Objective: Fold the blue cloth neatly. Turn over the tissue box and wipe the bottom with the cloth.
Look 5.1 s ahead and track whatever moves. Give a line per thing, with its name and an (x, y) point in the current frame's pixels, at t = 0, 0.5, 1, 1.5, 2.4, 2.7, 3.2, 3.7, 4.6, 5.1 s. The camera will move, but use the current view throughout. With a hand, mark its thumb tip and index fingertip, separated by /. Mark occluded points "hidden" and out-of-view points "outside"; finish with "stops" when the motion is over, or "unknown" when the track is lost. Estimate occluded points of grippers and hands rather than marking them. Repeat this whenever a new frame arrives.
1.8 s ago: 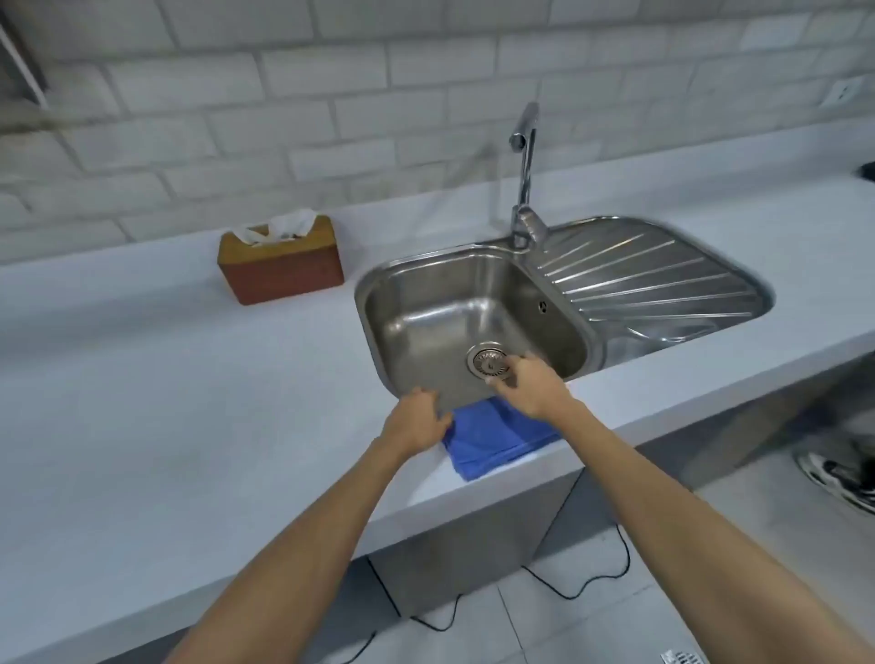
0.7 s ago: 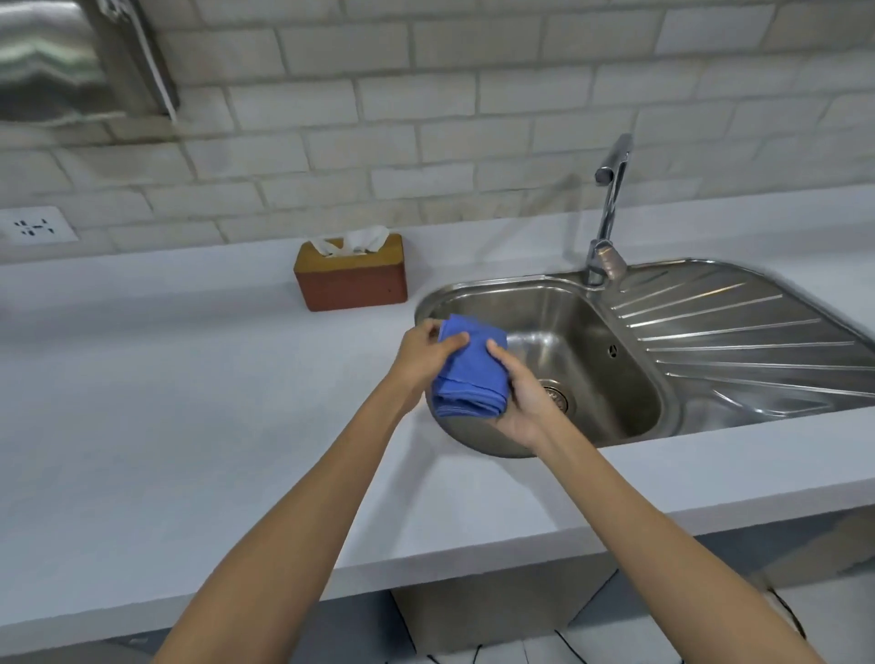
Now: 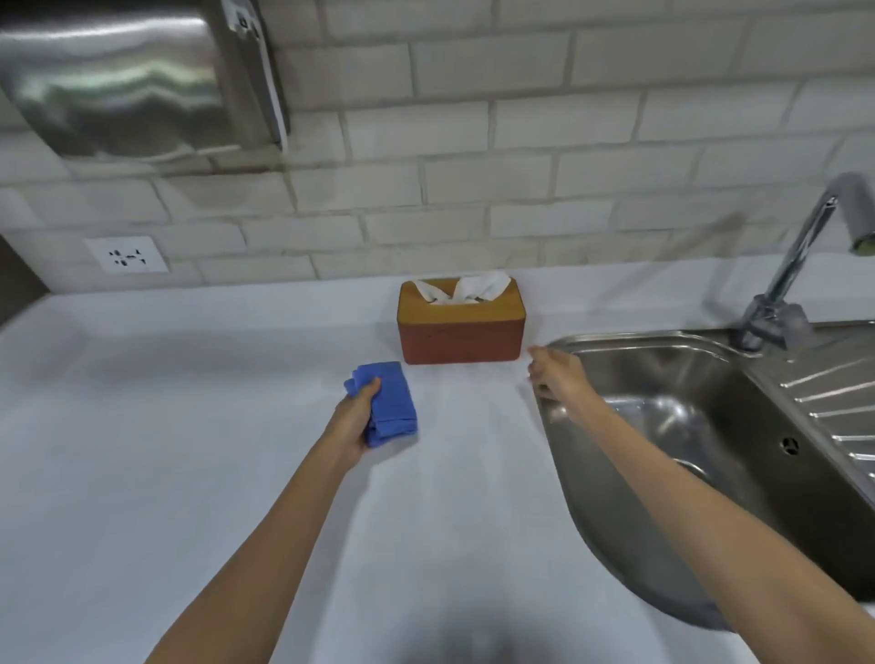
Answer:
blue cloth: (387, 401) (380, 321) (380, 339) (362, 382) (393, 358) (397, 352) (395, 354) (395, 358) (419, 339) (426, 337)
red-brown tissue box with yellow lid: (462, 322) (460, 318) (462, 344) (457, 394) (461, 373) (461, 372) (461, 370) (459, 368) stops
left hand: (378, 381)/(390, 386) (383, 316)/(385, 324) (387, 333)/(392, 346) (369, 348)/(362, 380) (409, 365)/(383, 331) (399, 333)/(378, 327) (402, 353)/(391, 317) (407, 365)/(408, 331) (447, 359)/(440, 322) (461, 336)/(430, 305)
right hand: (526, 346)/(523, 355) (517, 316)/(512, 329) (521, 341)/(527, 347) (522, 350)/(533, 352) (515, 419)/(513, 336) (515, 417)/(511, 341) (514, 416)/(514, 339) (511, 414)/(511, 337) stops

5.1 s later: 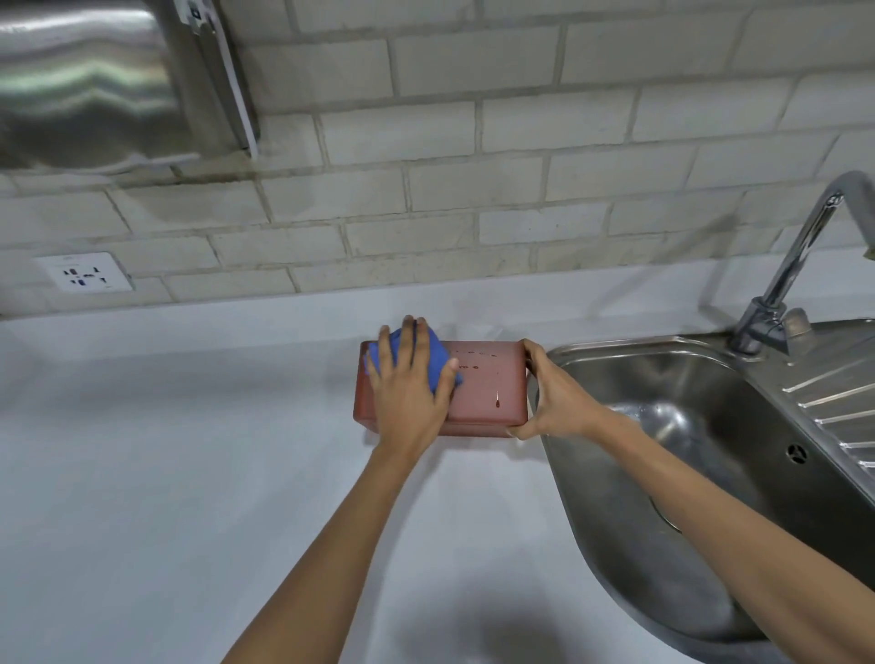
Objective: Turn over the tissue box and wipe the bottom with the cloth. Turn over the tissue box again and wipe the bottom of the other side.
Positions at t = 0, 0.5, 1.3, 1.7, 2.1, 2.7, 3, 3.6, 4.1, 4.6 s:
blue cloth: (416, 357) (434, 358) (435, 363) (409, 398) (504, 380) (374, 379) (457, 384) (381, 454) (348, 464) (317, 495)
red-brown tissue box with yellow lid: (446, 387) (439, 386) (437, 388) (439, 388) (436, 389) (438, 389) (413, 379) (429, 407) (415, 420) (391, 417)
left hand: (453, 356)/(419, 322) (464, 374)/(453, 338) (457, 377)/(451, 341) (421, 412)/(415, 376) (529, 408)/(523, 373) (405, 383)/(381, 360) (484, 394)/(471, 357) (405, 423)/(396, 433) (374, 437)/(361, 416) (297, 467)/(327, 473)
right hand: (505, 433)/(506, 354) (501, 431)/(505, 353) (498, 432)/(502, 352) (500, 433)/(501, 351) (498, 421)/(499, 351) (494, 437)/(501, 358) (469, 405)/(489, 349) (418, 486)/(418, 443) (404, 477)/(427, 426) (453, 317)/(448, 332)

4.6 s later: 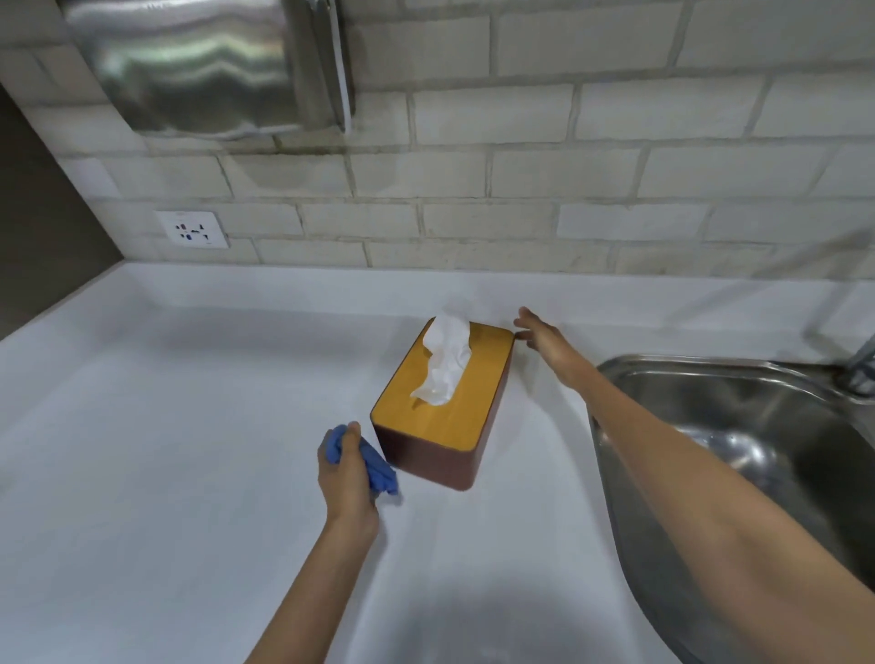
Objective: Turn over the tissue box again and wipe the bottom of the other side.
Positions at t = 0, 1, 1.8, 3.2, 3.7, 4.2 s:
blue cloth: (366, 459) (382, 420) (408, 376) (442, 358) (464, 363) (479, 382)
red-brown tissue box with yellow lid: (444, 398) (473, 402) (504, 394) (515, 397) (511, 394) (509, 393)
left hand: (351, 429)/(378, 440) (386, 371)/(394, 402) (420, 339)/(419, 381) (467, 377)/(462, 341) (501, 383)/(498, 351) (514, 409)/(511, 373)
right hand: (519, 308)/(511, 323) (563, 373)/(537, 380) (594, 356)/(581, 356) (557, 450)/(583, 363) (556, 445)/(584, 356) (554, 444)/(583, 353)

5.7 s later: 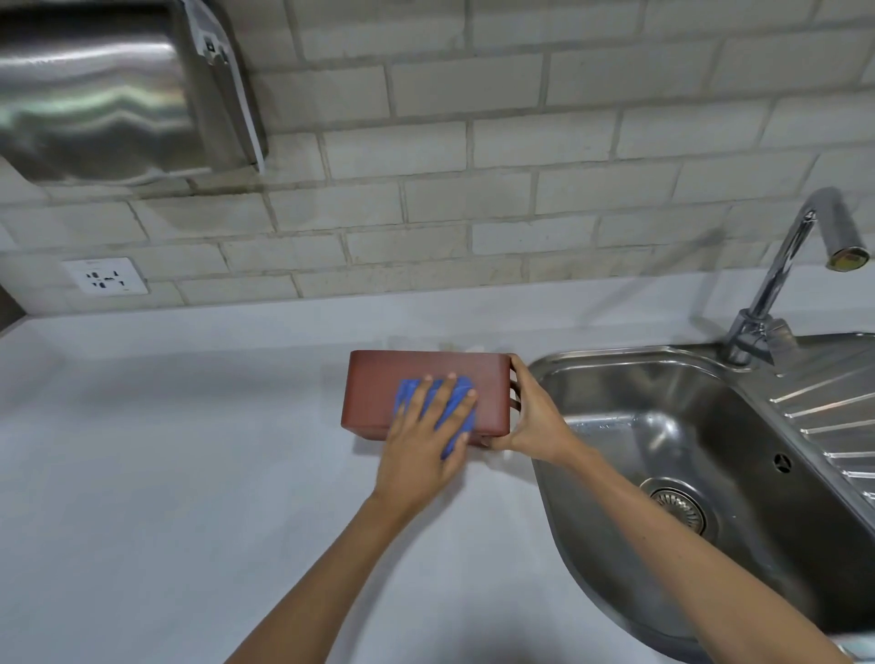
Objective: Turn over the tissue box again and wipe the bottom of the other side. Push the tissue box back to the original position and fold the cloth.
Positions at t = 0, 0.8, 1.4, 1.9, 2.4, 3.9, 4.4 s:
blue cloth: (436, 407) (405, 378) (381, 374) (341, 408) (397, 446) (481, 514) (553, 509)
red-brown tissue box with yellow lid: (428, 394) (427, 392) (433, 393) (422, 414) (423, 408) (436, 395) (436, 395)
left hand: (459, 430)/(461, 396) (445, 385)/(436, 355) (410, 388)/(396, 356) (356, 380)/(320, 397) (384, 428)/(384, 430) (456, 530)/(479, 535) (574, 470)/(558, 483)
right hand: (473, 444)/(490, 362) (471, 441)/(492, 360) (474, 444)/(490, 366) (449, 440)/(482, 393) (456, 451)/(473, 415) (503, 503)/(503, 518) (624, 558)/(614, 558)

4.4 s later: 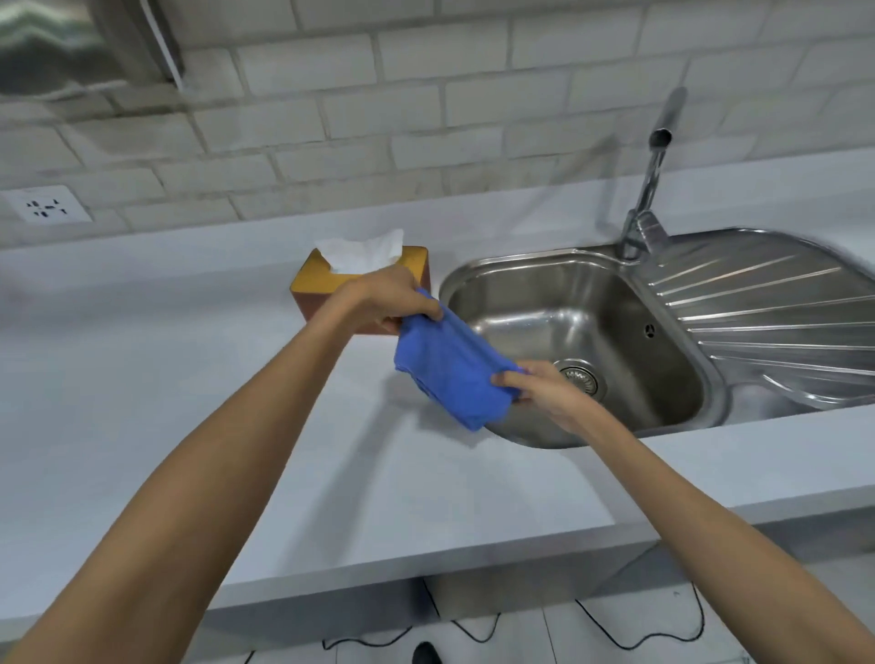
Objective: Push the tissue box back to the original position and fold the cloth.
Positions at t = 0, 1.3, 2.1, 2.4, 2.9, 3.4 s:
blue cloth: (453, 364) (540, 481) (540, 481) hidden hidden hidden
red-brown tissue box with yellow lid: (361, 285) (361, 285) (360, 287) (364, 268) (373, 247) (371, 245)
left hand: (441, 309)/(427, 316) (417, 382)/(414, 391) (284, 285)/(292, 294) (299, 269)/(316, 276) (314, 247)/(325, 255) (312, 249)/(314, 266)
right hand: (489, 379)/(486, 382) (547, 378)/(559, 373) (395, 301)/(414, 291) (402, 276)/(417, 264) (410, 251)/(424, 243) (406, 260)/(431, 254)

